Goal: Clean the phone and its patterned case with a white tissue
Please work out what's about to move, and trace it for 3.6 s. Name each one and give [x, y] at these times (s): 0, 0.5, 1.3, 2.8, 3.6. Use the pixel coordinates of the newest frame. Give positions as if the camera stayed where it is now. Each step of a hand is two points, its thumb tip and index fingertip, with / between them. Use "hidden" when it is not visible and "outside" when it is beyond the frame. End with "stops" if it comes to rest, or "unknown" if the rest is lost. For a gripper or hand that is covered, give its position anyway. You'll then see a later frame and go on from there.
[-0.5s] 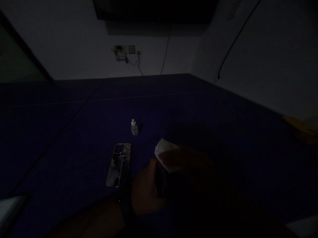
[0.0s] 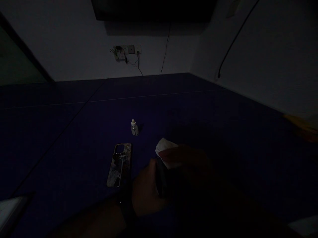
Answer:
dark smartphone: [162, 177] [162, 177] [163, 186] [162, 191] [161, 179]
white tissue: [167, 152] [168, 150] [157, 162] [162, 165] [171, 167]
left hand: [172, 195]/[165, 168] [172, 197]/[166, 167] [170, 197]/[171, 180] [173, 200]/[174, 174] [170, 203]/[163, 168]
right hand: [177, 168]/[161, 162] [174, 162]/[166, 146] [170, 176]/[154, 168] [177, 189]/[158, 178] [182, 181]/[164, 175]

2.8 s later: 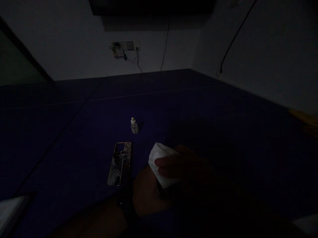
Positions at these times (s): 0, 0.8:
dark smartphone: [163, 189] [162, 177]
white tissue: [163, 164] [172, 165]
left hand: [175, 198]/[176, 172] [172, 201]/[164, 166]
right hand: [179, 189]/[158, 177] [185, 179]/[165, 174]

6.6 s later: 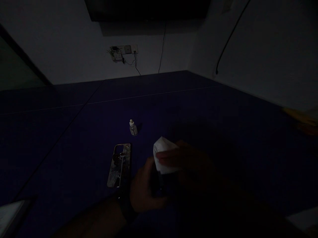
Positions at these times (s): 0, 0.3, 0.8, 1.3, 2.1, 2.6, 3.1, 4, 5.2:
dark smartphone: [161, 181] [161, 180] [159, 189] [159, 183] [159, 174] [159, 173] [159, 175] [159, 175] [159, 171]
white tissue: [165, 155] [160, 151] [163, 168] [165, 163] [159, 141] [161, 141] [160, 147] [160, 143] [159, 146]
left hand: [171, 202]/[163, 160] [174, 204]/[166, 163] [174, 207]/[169, 164] unknown
right hand: [176, 177]/[160, 169] [171, 169]/[156, 160] [177, 181]/[160, 176] [177, 187]/[157, 178] [167, 156]/[154, 144] [168, 155]/[155, 145] [168, 160]/[155, 156] [171, 155]/[155, 145] [169, 158]/[153, 150]

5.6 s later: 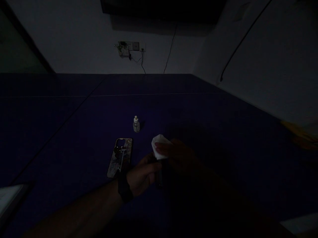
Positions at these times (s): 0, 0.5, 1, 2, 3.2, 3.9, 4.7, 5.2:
dark smartphone: [160, 167] [160, 169] [160, 163] [162, 165] [160, 164] [156, 154] [155, 157] [154, 153]
white tissue: [161, 147] [161, 153] [163, 138] [165, 140] [167, 141] [159, 170] [158, 179] [157, 166]
left hand: [164, 166]/[166, 156] [163, 166]/[164, 153] [164, 166]/[166, 155] [165, 168]/[166, 155] [161, 153]/[166, 156] [155, 150]/[162, 162] [153, 147]/[158, 169] [154, 147]/[161, 161]
right hand: [170, 157]/[155, 149] [169, 160]/[155, 153] [171, 150]/[157, 142] [170, 150]/[158, 139] [174, 150]/[159, 139] [165, 181]/[151, 177] [165, 191]/[152, 187] [163, 177]/[149, 170]

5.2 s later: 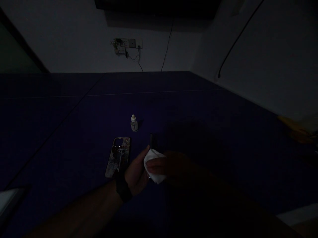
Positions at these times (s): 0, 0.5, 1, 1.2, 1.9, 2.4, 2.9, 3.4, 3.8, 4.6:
dark smartphone: [153, 152] [155, 161] [156, 162] [158, 165] [154, 156] [155, 165] [159, 166] [156, 171] [154, 158] [160, 168]
white tissue: [155, 165] [156, 161] [162, 137] [162, 136] [154, 177] [162, 142] [164, 140] [158, 155] [154, 183] [165, 139]
left hand: [152, 146]/[159, 159] [154, 149]/[156, 160] [159, 152]/[164, 161] [160, 155]/[164, 155] [153, 148]/[150, 170] [159, 152]/[165, 164] [161, 155]/[166, 158] [158, 150]/[158, 161] [153, 148]/[156, 171] [162, 158]/[166, 156]
right hand: [162, 176]/[147, 170] [160, 173]/[146, 165] [166, 147]/[154, 136] [168, 146]/[157, 134] [166, 194]/[147, 191] [166, 152]/[153, 143] [167, 145]/[157, 140] [163, 167]/[150, 160] [158, 192]/[144, 193] [167, 146]/[157, 139]

